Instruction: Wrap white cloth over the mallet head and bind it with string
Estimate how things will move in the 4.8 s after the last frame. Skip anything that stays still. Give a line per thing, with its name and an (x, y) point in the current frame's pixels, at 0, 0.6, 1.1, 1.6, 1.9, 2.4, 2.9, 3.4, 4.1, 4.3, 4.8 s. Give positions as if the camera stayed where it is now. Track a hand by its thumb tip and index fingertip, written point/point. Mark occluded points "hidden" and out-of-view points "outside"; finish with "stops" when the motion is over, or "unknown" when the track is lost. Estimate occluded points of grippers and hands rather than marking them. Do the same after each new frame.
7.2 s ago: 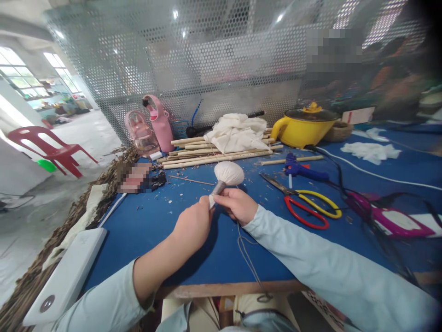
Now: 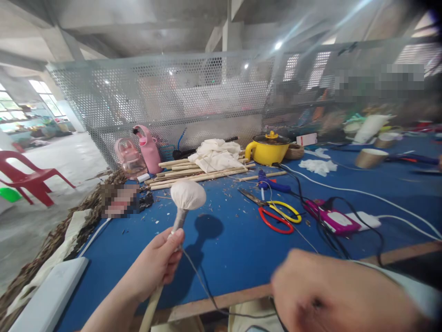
wooden mallet with white cloth head: (177, 228) (179, 207) (179, 212) (180, 212) (183, 215) (194, 208) (189, 206) (182, 206) (190, 217) (193, 219) (194, 226)
gray string: (202, 280) (210, 260) (210, 266) (210, 274) (211, 270) (220, 248) (208, 251) (207, 248) (220, 250) (222, 247) (223, 248)
scissors with red and yellow handles: (271, 210) (268, 209) (257, 207) (262, 206) (264, 207) (245, 190) stops
left hand: (184, 228)/(178, 245) (187, 203)/(183, 215) (184, 209)/(182, 222) (186, 211)/(183, 225) (189, 214)/(186, 227) (201, 206)/(196, 219) (198, 201)/(194, 215) (191, 202)/(189, 214) (189, 202)/(191, 218) (191, 204)/(193, 226) (197, 212)/(203, 226)
right hand: (270, 276)/(275, 274) (272, 206)/(276, 211) (257, 205)/(255, 210) unknown

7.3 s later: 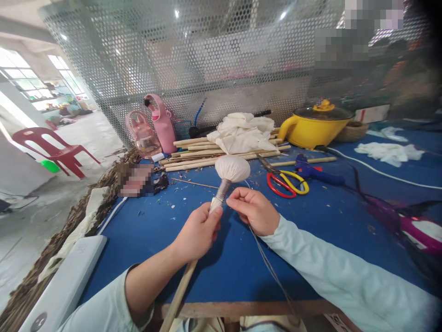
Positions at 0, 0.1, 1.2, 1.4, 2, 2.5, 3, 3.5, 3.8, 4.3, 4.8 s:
wooden mallet with white cloth head: (215, 205) (216, 204) (228, 207) (226, 207) (217, 201) (225, 209) (223, 209) (220, 203) (220, 204) (219, 206) (216, 200)
left hand: (223, 205)/(217, 218) (223, 204)/(217, 218) (235, 198)/(224, 183) (244, 215)/(238, 197) (224, 200)/(218, 214) (224, 203)/(231, 218) (232, 208)/(230, 203) (221, 198)/(221, 211) (224, 199)/(219, 214) (224, 208)/(220, 219) (221, 201)/(217, 214)
right hand: (225, 200)/(231, 204) (226, 199)/(231, 204) (223, 208)/(224, 208) (225, 200)/(226, 204) (226, 200)/(232, 205) (233, 203)/(231, 199) (221, 206)/(225, 212) (230, 199)/(231, 210) (229, 205)/(231, 216) (226, 210)/(229, 221) (230, 203)/(232, 214)

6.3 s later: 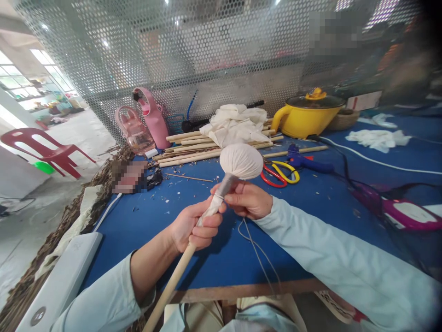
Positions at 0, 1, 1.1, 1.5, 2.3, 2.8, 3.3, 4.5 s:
wooden mallet with white cloth head: (215, 204) (212, 196) (211, 195) (211, 200) (221, 191) (209, 201) (208, 202) (214, 210)
left hand: (214, 198)/(221, 210) (218, 195)/(211, 207) (217, 194)/(212, 207) (215, 197)/(211, 209) (228, 209)/(221, 185) (218, 202)/(212, 213) (215, 202)/(211, 213) (218, 198)/(224, 212)
right hand: (224, 197)/(215, 192) (219, 194)/(219, 200) (221, 195)/(223, 204) (219, 197)/(224, 206) (215, 195)/(225, 201) (217, 199)/(220, 206) (217, 204)/(218, 209) (221, 199)/(219, 198)

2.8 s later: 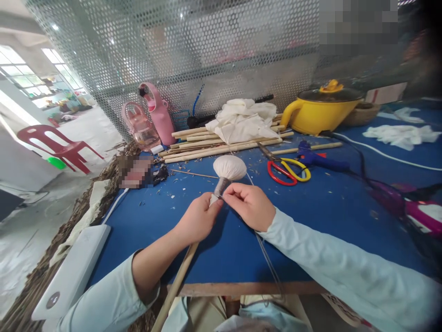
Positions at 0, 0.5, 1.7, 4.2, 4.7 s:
wooden mallet with white cloth head: (215, 197) (214, 198) (220, 206) (187, 181) (186, 179)
gray string: (264, 251) (261, 252) (261, 242) (263, 172) (224, 224)
left hand: (223, 199)/(217, 210) (221, 198)/(217, 209) (224, 194)/(230, 208) (192, 172)/(193, 186) (193, 172)/(193, 187)
right hand: (223, 196)/(225, 203) (223, 201)/(224, 205) (227, 196)/(225, 195) (208, 52)/(209, 60) outside

